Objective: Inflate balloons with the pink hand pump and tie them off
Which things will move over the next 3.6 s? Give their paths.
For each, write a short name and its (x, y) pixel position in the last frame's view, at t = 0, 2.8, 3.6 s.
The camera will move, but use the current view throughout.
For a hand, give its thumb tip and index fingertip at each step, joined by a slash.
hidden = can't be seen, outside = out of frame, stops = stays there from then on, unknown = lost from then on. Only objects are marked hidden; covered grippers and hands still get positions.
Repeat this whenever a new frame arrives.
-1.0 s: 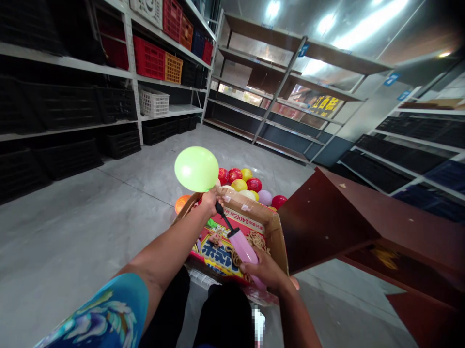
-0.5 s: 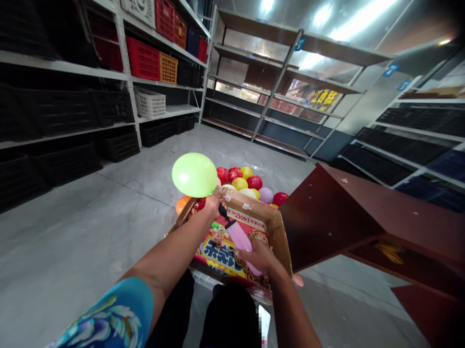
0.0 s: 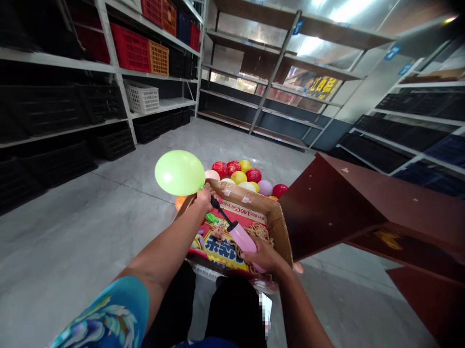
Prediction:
light green balloon: (180, 173) (222, 185) (232, 185)
pink hand pump: (244, 241) (231, 257) (231, 257)
left hand: (212, 184)/(208, 191) (230, 215)/(228, 216) (234, 208)/(236, 211)
right hand: (244, 256)/(239, 237) (245, 224)/(247, 223) (273, 226)/(275, 225)

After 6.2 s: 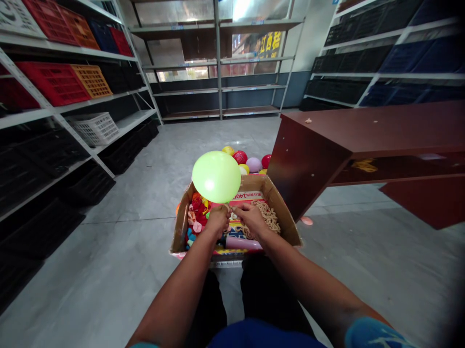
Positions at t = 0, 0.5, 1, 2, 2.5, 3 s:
light green balloon: (217, 177) (233, 179) (226, 191) (229, 185) (229, 185) (229, 191)

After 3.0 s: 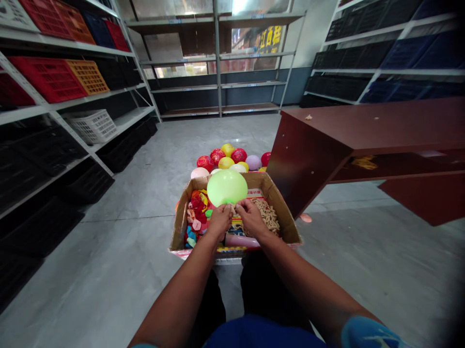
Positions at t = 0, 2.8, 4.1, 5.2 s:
blue balloon: hidden (206, 212) hidden (216, 198)
left hand: (234, 204)/(232, 211) (203, 210)/(206, 217) (205, 195)/(204, 195) unknown
right hand: (236, 205)/(237, 208) (208, 210)/(210, 213) (221, 245)/(219, 248) (218, 193)/(220, 193)

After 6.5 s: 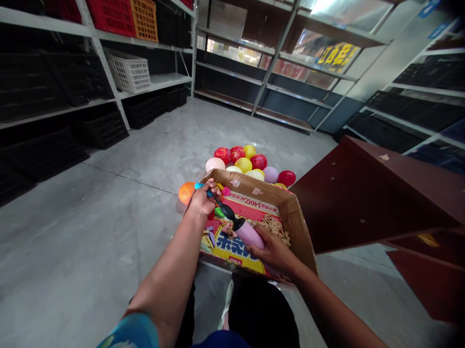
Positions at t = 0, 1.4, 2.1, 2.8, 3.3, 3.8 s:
pink hand pump: (248, 235) (241, 227) (248, 235) (256, 242) (243, 226) (253, 240)
blue balloon: (199, 187) (207, 189) (206, 172) (194, 168) (207, 168) (196, 163)
left hand: (214, 183)/(211, 180) (217, 179)/(219, 192) (228, 186)/(229, 181) (220, 185)/(215, 186) (229, 189)/(225, 190) (222, 184)/(217, 186)
right hand: (250, 247)/(249, 238) (241, 246)/(243, 230) (248, 251)/(249, 237) (258, 260)/(257, 249) (242, 244)/(237, 229) (256, 260)/(250, 242)

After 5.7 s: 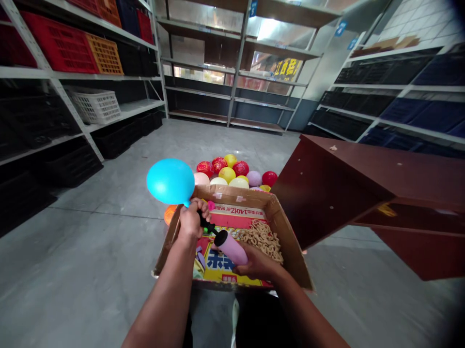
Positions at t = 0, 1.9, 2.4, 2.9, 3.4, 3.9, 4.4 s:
pink hand pump: hidden (234, 246) (247, 253) (229, 244) (230, 244) (232, 244) (238, 246)
blue balloon: (171, 182) (169, 184) (154, 186) (175, 183) (176, 183) (176, 183) (166, 176)

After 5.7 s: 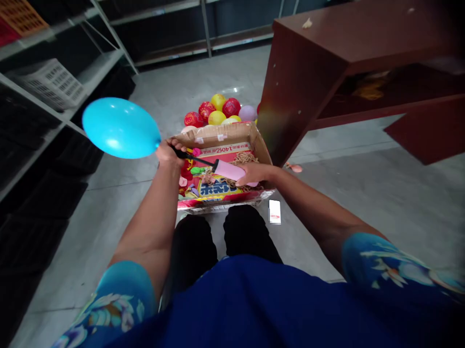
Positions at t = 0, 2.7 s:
pink hand pump: (230, 171) (217, 191)
blue balloon: (121, 128) (198, 138)
left hand: (170, 138)/(170, 143) (201, 170)/(199, 171)
right hand: (239, 186)/(231, 175) (199, 174)/(194, 170)

